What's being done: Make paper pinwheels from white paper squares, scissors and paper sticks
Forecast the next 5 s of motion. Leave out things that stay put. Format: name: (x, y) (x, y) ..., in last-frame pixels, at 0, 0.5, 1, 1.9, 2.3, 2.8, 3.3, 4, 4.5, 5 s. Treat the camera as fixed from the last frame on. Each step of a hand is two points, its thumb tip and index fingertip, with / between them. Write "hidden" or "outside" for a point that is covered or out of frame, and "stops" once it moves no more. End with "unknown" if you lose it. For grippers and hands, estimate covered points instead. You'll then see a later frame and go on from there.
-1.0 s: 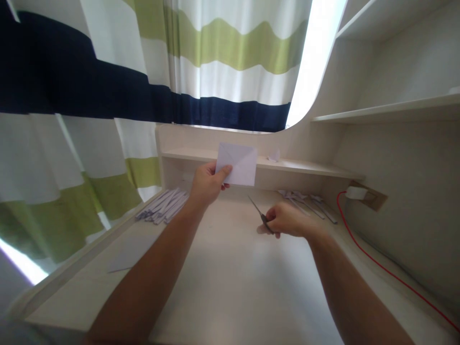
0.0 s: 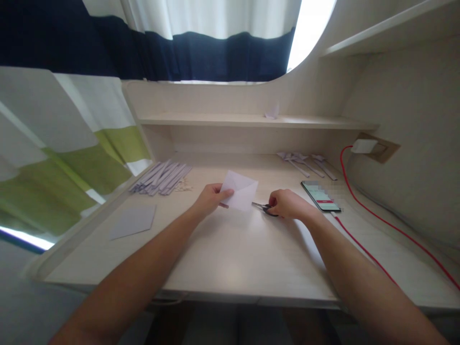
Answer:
white paper square with diagonal cuts: (239, 191) (235, 185) (242, 208) (232, 205) (232, 206) (233, 207) (234, 208) (237, 224) (245, 192) (235, 201)
left hand: (238, 191)/(234, 195) (235, 186)/(233, 190) (236, 203)/(237, 203) (237, 204)/(238, 203) (237, 205)/(238, 203) (239, 206)/(237, 205) (238, 210)/(237, 205) (238, 227)/(237, 226) (241, 206)/(242, 198) (237, 201)/(235, 205)
right hand: (270, 212)/(271, 210) (257, 183)/(257, 193) (252, 209)/(256, 210) (252, 221)/(248, 219) (250, 223)/(247, 222) (248, 221)/(249, 219) (247, 221)/(251, 215) (246, 216)/(251, 218) (257, 197)/(261, 199) (244, 214)/(249, 217)

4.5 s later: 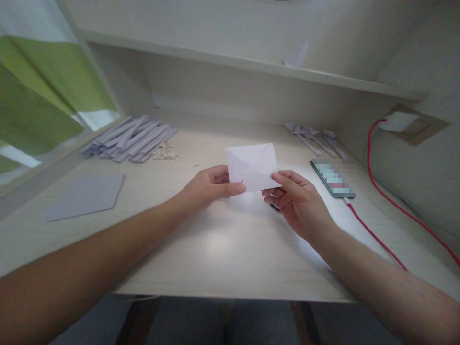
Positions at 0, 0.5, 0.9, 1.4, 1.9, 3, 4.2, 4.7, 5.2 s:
white paper square with diagonal cuts: (253, 167) (237, 178) (233, 176) (236, 180) (238, 182) (242, 214) (241, 187) (236, 181) (236, 182)
left hand: (248, 187)/(247, 174) (243, 178)/(237, 184) (240, 179)/(237, 182) (241, 183)/(240, 184) (242, 184)/(238, 187) (242, 218)/(241, 217) (243, 188)/(238, 190) (243, 182)/(237, 184) (243, 182)/(238, 186)
right hand: (271, 174)/(274, 177) (250, 197)/(256, 201) (255, 211)/(251, 203) (253, 211)/(251, 211) (252, 209)/(252, 209) (252, 202)/(253, 198) (251, 198)/(259, 211) (258, 206)/(260, 194) (255, 209)/(253, 208)

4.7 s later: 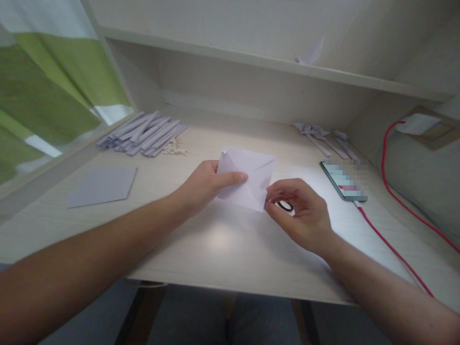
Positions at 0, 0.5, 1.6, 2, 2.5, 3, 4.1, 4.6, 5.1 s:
white paper square with diagonal cuts: (246, 178) (246, 179) (247, 181) (247, 180) (248, 205) (256, 175) (243, 180) stops
left hand: (253, 179)/(247, 181) (253, 179)/(247, 183) (254, 180)/(245, 185) (254, 182)/(246, 185) (250, 208)/(245, 206) (257, 188)/(253, 183) (249, 178)/(242, 182) stops
right hand: (267, 204)/(270, 192) (264, 207)/(263, 206) (262, 206)/(264, 204) (262, 206)/(268, 204) (266, 200)/(272, 193) (273, 186)/(284, 183) (269, 204)/(267, 202) (266, 202)/(265, 201) (266, 203)/(262, 202)

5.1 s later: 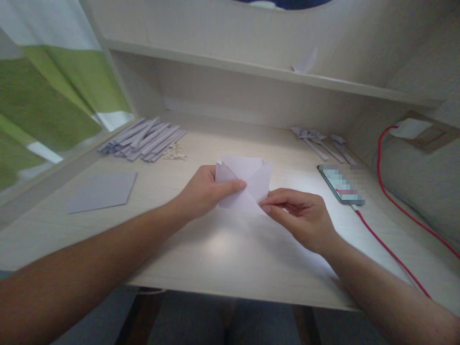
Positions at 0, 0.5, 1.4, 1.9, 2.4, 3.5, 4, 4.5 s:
right hand: (264, 208)/(260, 206) (265, 205)/(261, 203) (269, 209)/(266, 203) (263, 207)/(265, 204) (262, 206)/(264, 202) (264, 208)/(265, 204) (263, 206)/(265, 204) (263, 209)/(272, 200)

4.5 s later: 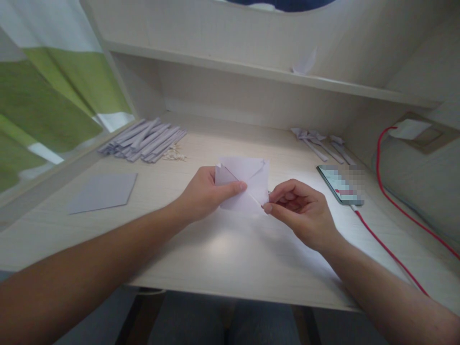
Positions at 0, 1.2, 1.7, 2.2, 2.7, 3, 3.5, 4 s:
black-handled scissors: hidden (284, 201) hidden (396, 125) (400, 125) (397, 120) (388, 120) (389, 114)
right hand: (263, 209)/(272, 201) (281, 204)/(284, 203) unknown

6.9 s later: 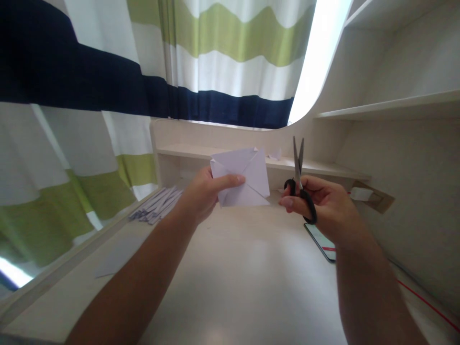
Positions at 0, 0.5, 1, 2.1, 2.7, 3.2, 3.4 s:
white paper square with diagonal cuts: (241, 178) (225, 167) (225, 168) (222, 166) (254, 222) (265, 184) (262, 178)
black-handled scissors: (299, 187) (285, 215) (285, 215) (287, 216) (288, 193) (321, 173) (316, 174)
left hand: (249, 179)/(246, 169) (233, 167)/(232, 155) (234, 167)/(232, 154) (234, 164)/(229, 151) (250, 227)/(254, 232) (248, 180)/(250, 181) (254, 183)/(258, 183)
right hand: (276, 204)/(286, 199) (274, 239)/(289, 233) (273, 239)/(292, 232) (277, 237)/(302, 234) (266, 214)/(277, 204) (285, 183)/(296, 184) (282, 180)/(293, 184)

